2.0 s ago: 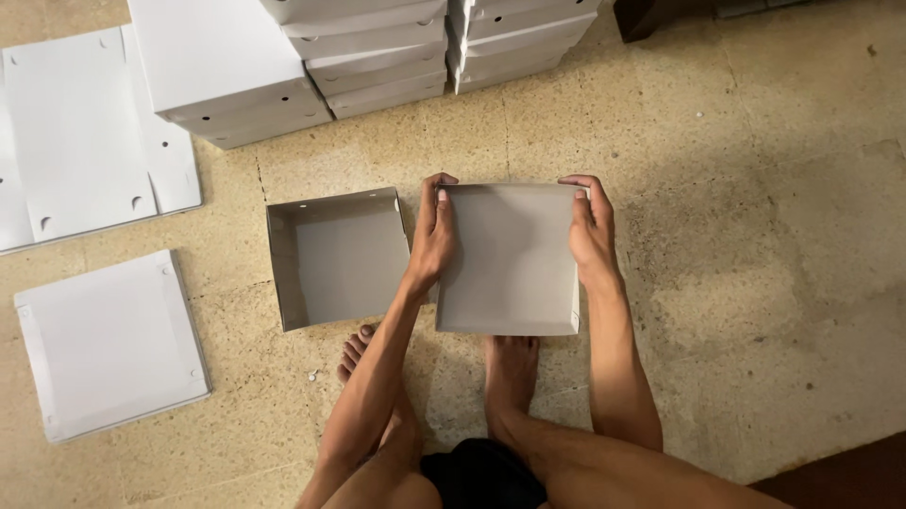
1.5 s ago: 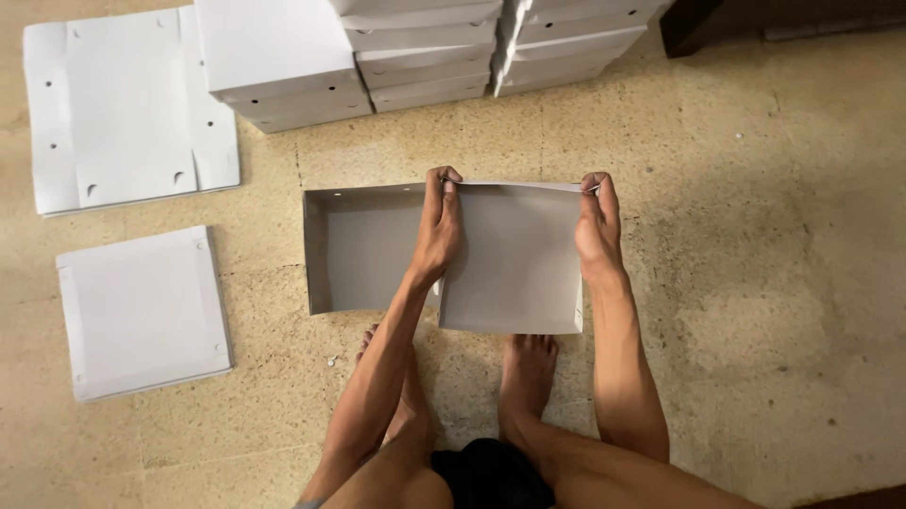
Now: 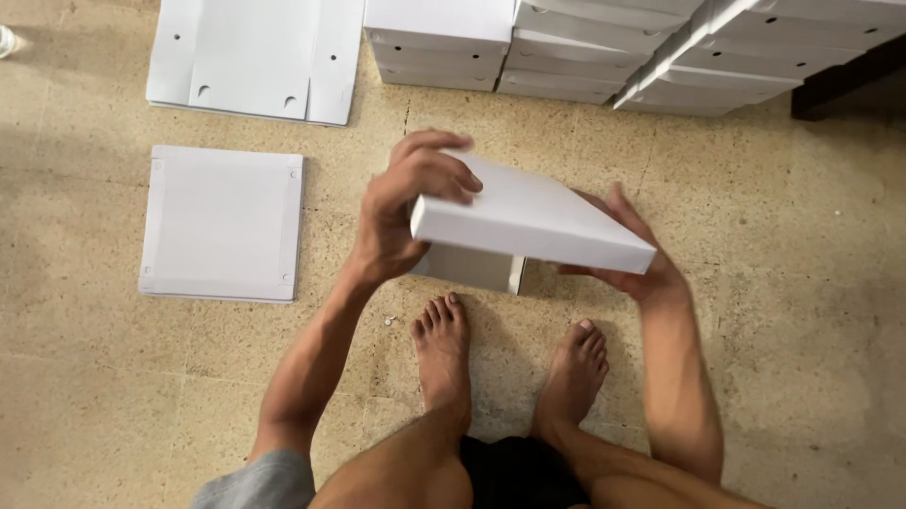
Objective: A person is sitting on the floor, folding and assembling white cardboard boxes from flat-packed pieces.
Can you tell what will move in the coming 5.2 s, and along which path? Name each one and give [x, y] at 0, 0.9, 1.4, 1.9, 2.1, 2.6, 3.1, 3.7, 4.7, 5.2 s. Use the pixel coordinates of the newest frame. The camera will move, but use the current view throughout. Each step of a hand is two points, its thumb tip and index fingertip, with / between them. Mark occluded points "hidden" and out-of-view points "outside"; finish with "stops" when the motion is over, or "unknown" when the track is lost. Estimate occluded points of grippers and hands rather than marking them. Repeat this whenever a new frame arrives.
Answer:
white cardboard box lid: [531, 219] [469, 225] [477, 225] [476, 230] [465, 226] [463, 229] stops
left hand: [473, 229]/[464, 206] [395, 240]/[395, 226] [411, 252]/[403, 233] [415, 257]/[403, 236] [410, 255]/[395, 236] [414, 248]/[395, 239] [406, 242]/[385, 244] [410, 242]/[388, 243] [428, 155]/[432, 156] [401, 147]/[422, 153]
right hand: [617, 184]/[558, 189] [519, 240]/[545, 216] [529, 227]/[541, 210] [533, 232]/[542, 212] [524, 234]/[558, 204] [520, 256]/[524, 260] [507, 268]/[509, 254] [508, 278]/[513, 266] [518, 163]/[512, 184] [507, 170]/[527, 156]

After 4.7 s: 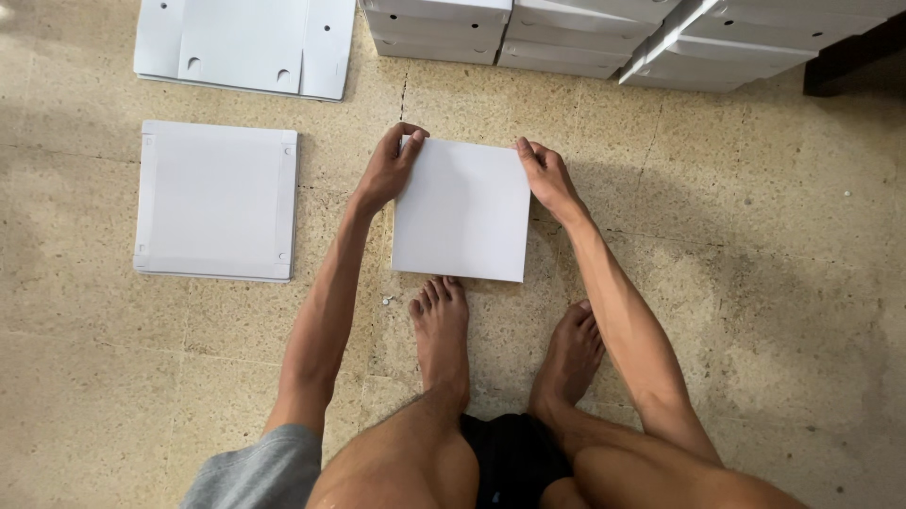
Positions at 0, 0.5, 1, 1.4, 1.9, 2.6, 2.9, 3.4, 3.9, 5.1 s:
white cardboard box lid: [462, 209] [459, 208] [465, 217] [467, 214] [485, 204] outside outside outside outside outside
cardboard box base with holes: hidden hidden hidden hidden hidden [374, 14] outside outside outside outside
foldable cardboard box base sheet: [245, 38] [245, 38] [245, 38] [245, 38] [245, 38] [245, 38] [245, 38] [245, 38] [245, 38] [89, 17]
left hand: [427, 132]/[431, 134] [400, 125]/[422, 131] [407, 126]/[412, 146] [413, 124]/[422, 128] [440, 236]/[419, 209] outside outside outside [347, 100]/[309, 71] [345, 83]/[320, 70]
right hand: [520, 142]/[514, 164] [509, 148]/[529, 134] [507, 154]/[519, 158] [509, 159]/[514, 164] [551, 146]/[545, 145] [577, 195]/[563, 190] [575, 200]/[563, 195] [573, 206]/[562, 199] [556, 222]/[557, 215] [557, 233]/[558, 221]

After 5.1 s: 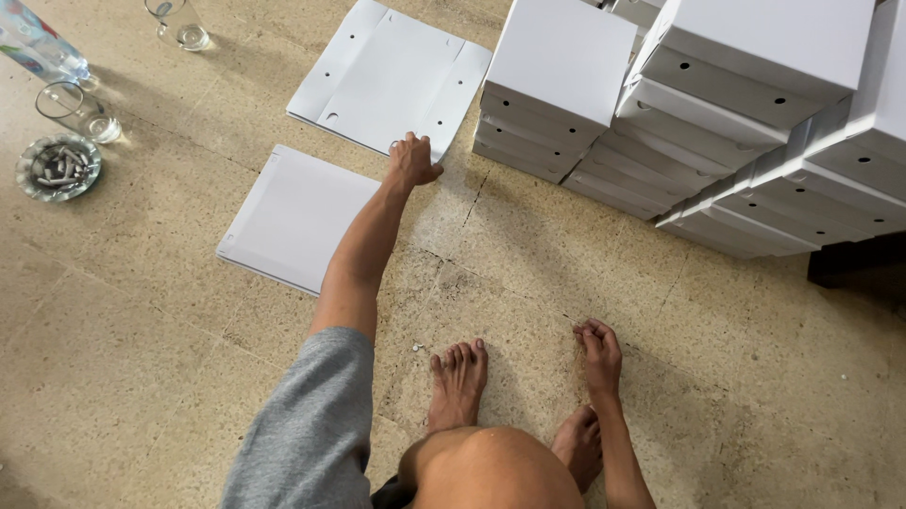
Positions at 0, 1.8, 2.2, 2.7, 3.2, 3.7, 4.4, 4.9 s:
foldable cardboard box base sheet: [389, 85] hidden [594, 284] [599, 338] [573, 335] [599, 320] stops
right hand: [587, 329]/[589, 320] [618, 309]/[608, 282] [644, 324]/[640, 311] [636, 327]/[629, 336] [630, 320]/[617, 328] [639, 318]/[629, 320] [641, 312]/[629, 314] [635, 310]/[628, 319]

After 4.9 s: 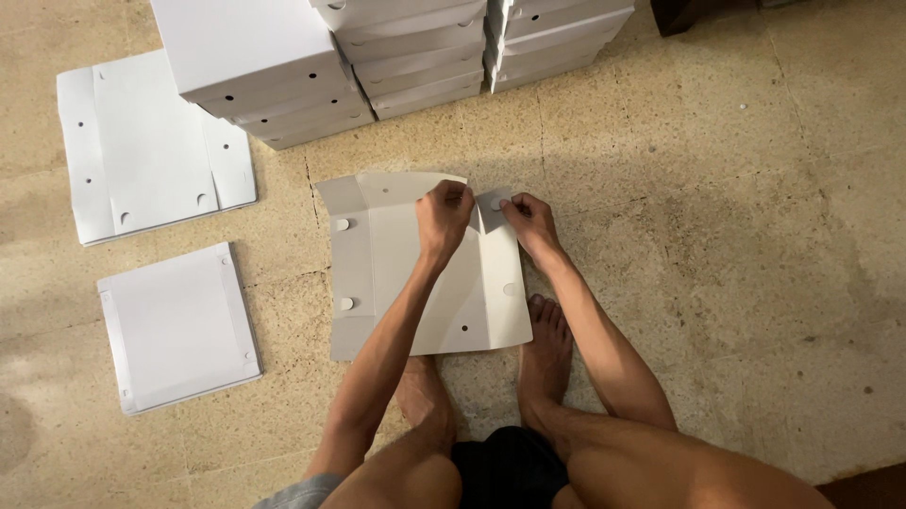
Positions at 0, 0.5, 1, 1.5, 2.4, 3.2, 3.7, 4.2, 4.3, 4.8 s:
foldable cardboard box base sheet: [429, 266] [427, 266] [426, 267] [422, 267] [416, 252] [416, 239] [406, 216] [406, 216] [406, 215] [404, 231]
left hand: [472, 191]/[468, 191] [480, 190]/[475, 196] [478, 198]/[475, 203] [480, 198]/[478, 204] [479, 195]/[478, 179] [480, 294]/[477, 297] [469, 250]/[469, 261] [462, 260]/[462, 264] [465, 259]/[462, 266] [466, 261]/[471, 261]
right hand: [500, 200]/[502, 212] [486, 200]/[489, 209] [484, 200]/[492, 210] [482, 205]/[486, 212] [486, 190]/[476, 181] [498, 249]/[509, 266] [474, 263]/[478, 271] [470, 263]/[476, 271] [468, 263]/[474, 271] [471, 255]/[474, 263]

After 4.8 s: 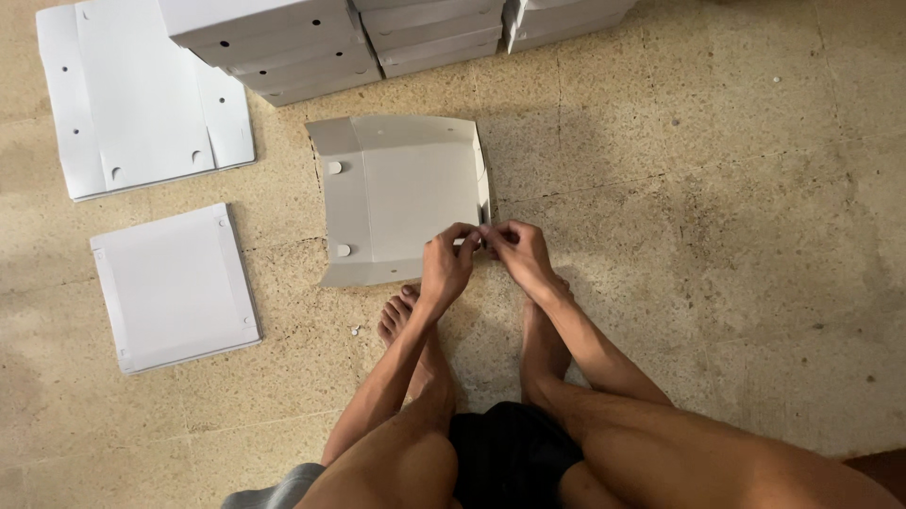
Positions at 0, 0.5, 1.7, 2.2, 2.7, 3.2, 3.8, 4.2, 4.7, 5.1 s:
foldable cardboard box base sheet: [411, 201] [402, 210] [432, 190] [444, 217] [442, 228] [442, 228] [439, 211] [452, 212] [450, 210] [441, 210]
left hand: [474, 235]/[480, 235] [480, 234]/[479, 225] [393, 240]/[365, 215] [386, 187]/[385, 144] [398, 165]/[407, 161] [415, 160]/[423, 155] [512, 250]/[491, 232] [543, 259]/[509, 248] [522, 254]/[511, 261] [514, 246]/[505, 255]
right hand: [480, 229]/[483, 238] [486, 238]/[485, 239] [493, 221]/[500, 235] [513, 175]/[514, 150] [519, 188]/[499, 207] [515, 194]/[500, 215] [537, 209]/[501, 218] [555, 215]/[556, 213] [531, 233]/[538, 236] [515, 243]/[519, 242]

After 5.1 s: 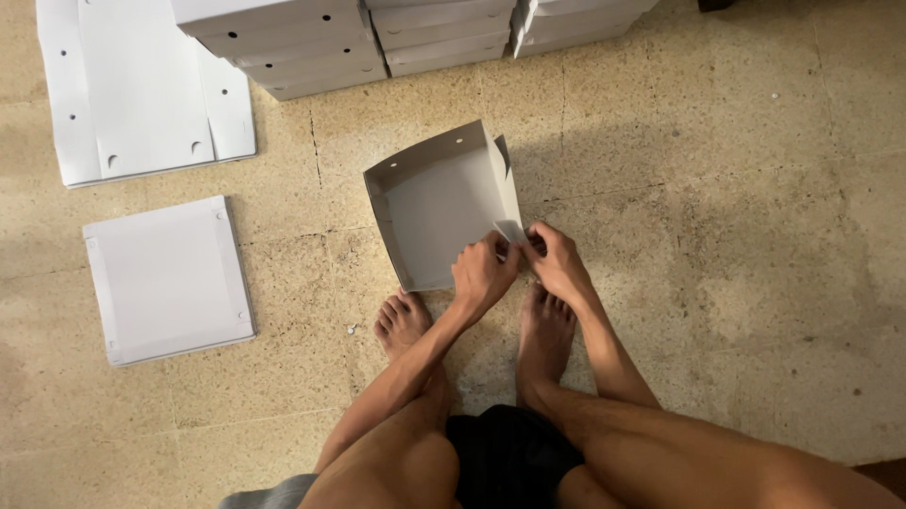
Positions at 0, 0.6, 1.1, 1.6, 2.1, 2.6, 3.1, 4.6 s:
foldable cardboard box base sheet: [443, 209] [447, 207] [444, 209] [436, 211] [427, 211] [420, 211] [427, 209] [423, 216]
left hand: [515, 248]/[505, 257] [515, 236]/[513, 233] [502, 244]/[501, 240] [502, 246]/[500, 240] [488, 250]/[489, 243] [487, 243]/[487, 246] [488, 236]/[492, 241] [479, 177]/[480, 180]
right hand: [515, 244]/[519, 244] [518, 236]/[520, 241] [500, 244]/[506, 251] [492, 244]/[497, 250] [487, 239]/[489, 245] [488, 234]/[487, 242] [492, 246]/[507, 260] [486, 176]/[493, 184]

